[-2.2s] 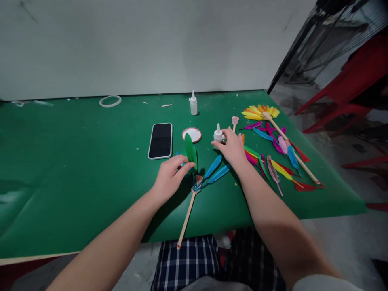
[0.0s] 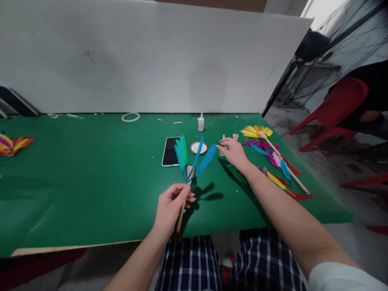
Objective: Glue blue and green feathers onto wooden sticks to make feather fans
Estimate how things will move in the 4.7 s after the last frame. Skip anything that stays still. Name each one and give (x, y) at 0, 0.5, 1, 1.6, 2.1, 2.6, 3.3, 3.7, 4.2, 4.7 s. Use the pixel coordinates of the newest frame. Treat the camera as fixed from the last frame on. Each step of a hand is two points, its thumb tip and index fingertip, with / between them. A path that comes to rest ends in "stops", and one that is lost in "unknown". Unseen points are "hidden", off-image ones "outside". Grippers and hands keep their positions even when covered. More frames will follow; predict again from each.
green feather: hidden hidden (234, 147) (231, 146) (227, 147) (219, 142) stops
blue and green feather fan with wooden handle and red tassel: (189, 179) (191, 157) (201, 162) (200, 162) (198, 164) (194, 162) (198, 162) stops
left hand: (190, 187)/(189, 190) (197, 160)/(196, 160) (206, 163)/(206, 163) (205, 163)/(204, 166) (205, 163)/(204, 159) (201, 160)/(198, 158) (203, 162)/(201, 161) stops
right hand: (218, 146)/(217, 148) (237, 143)/(239, 151) (225, 146)/(222, 146) (223, 148)/(228, 157) (220, 149)/(227, 159) (221, 146)/(225, 144) (213, 152)/(212, 154) stops

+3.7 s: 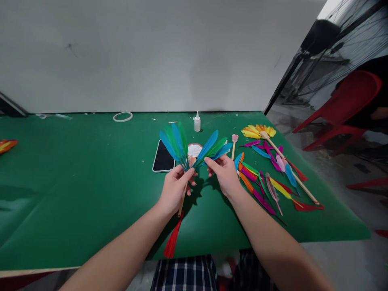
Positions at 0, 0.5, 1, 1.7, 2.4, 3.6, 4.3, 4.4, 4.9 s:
green feather: (215, 149) (216, 149) (215, 149) (216, 149) (215, 150) (209, 143) (216, 151) (216, 151) (209, 145)
right hand: (206, 158)/(207, 160) (206, 158)/(208, 160) (204, 159)/(204, 160) (196, 167)/(196, 166) (198, 166)/(199, 164) (204, 164)/(205, 169) (224, 151)/(232, 137) (227, 152)/(232, 140) (193, 186)/(194, 188)

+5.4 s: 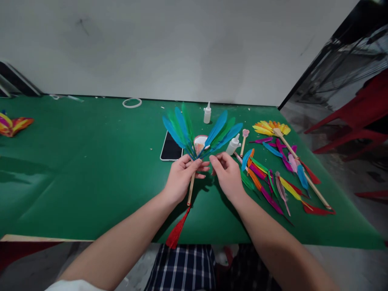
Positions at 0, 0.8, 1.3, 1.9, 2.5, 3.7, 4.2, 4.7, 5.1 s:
green feather: (224, 132) (203, 150) (191, 174) stops
blue and green feather fan with wooden handle and red tassel: (197, 158) (204, 182) (212, 190) stops
left hand: (203, 160)/(203, 158) (211, 185)/(217, 193) (178, 161)/(178, 153) (190, 166)/(188, 154) (190, 168)/(190, 156) (189, 164)/(189, 157) (188, 167)/(188, 156) stops
right hand: (211, 157)/(213, 165) (206, 188)/(206, 188) (217, 190)/(217, 190) (218, 192)/(210, 188) (215, 193)/(209, 187) (217, 194)/(210, 186) (215, 194)/(210, 187) (214, 194)/(208, 184) (213, 194)/(209, 183)

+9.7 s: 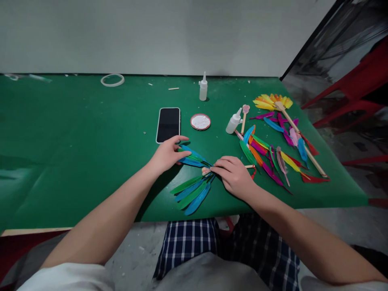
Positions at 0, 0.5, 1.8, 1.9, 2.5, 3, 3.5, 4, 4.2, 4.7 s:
green feather: (193, 158) (194, 159) (194, 159) (194, 159) (194, 159) (194, 159) (194, 159) (188, 153) (192, 140) (189, 123)
blue and green feather fan with wooden handle and red tassel: (211, 171) (211, 171) (212, 171) (212, 171) (212, 171) (211, 171) (212, 171) (211, 170) (212, 163) (206, 150)
left hand: (192, 153)/(190, 140) (192, 153)/(190, 141) (192, 153)/(190, 141) (192, 153)/(190, 141) (192, 153)/(190, 141) (192, 153)/(190, 141) (192, 152)/(189, 141) (182, 137)/(183, 136) (181, 135)/(182, 131) (195, 130)/(194, 134)
right hand: (221, 171)/(211, 170) (219, 172)/(211, 169) (218, 173)/(211, 170) (218, 172)/(210, 170) (217, 172)/(210, 169) (217, 174)/(210, 169) (217, 172)/(211, 166) (214, 174)/(214, 168) (214, 167)/(215, 162) (207, 154)/(207, 150)

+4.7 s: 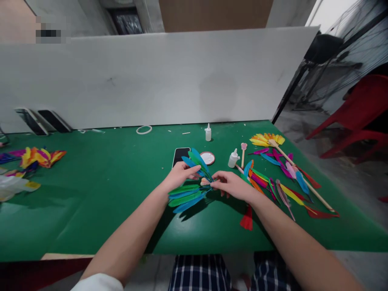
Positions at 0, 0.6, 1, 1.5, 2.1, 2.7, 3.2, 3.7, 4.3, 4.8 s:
green feather: (197, 162) (206, 156) (229, 142) (233, 154) (234, 155) (236, 156) (229, 154) (222, 151) (223, 152) (216, 149)
blue and green feather fan with wooden handle and red tassel: (210, 183) (215, 174) (221, 165) (209, 171) (210, 171) (213, 173) (210, 171) (209, 169) (200, 173) (199, 171)
left hand: (201, 167)/(201, 169) (186, 164)/(188, 165) (216, 184)/(218, 183) (212, 172)/(211, 178) (214, 173)/(212, 180) (216, 175)/(217, 175) (213, 172)/(214, 173) (208, 170)/(214, 171) (202, 178)/(209, 188) (199, 173)/(211, 184)
right hand: (211, 186)/(211, 182) (214, 171)/(216, 172) (224, 160)/(226, 162) (226, 160)/(225, 160) (225, 162)/(226, 165) (225, 162)/(225, 161) (229, 158)/(226, 159) (233, 156)/(225, 160) (240, 155)/(229, 161) (242, 154)/(228, 158)

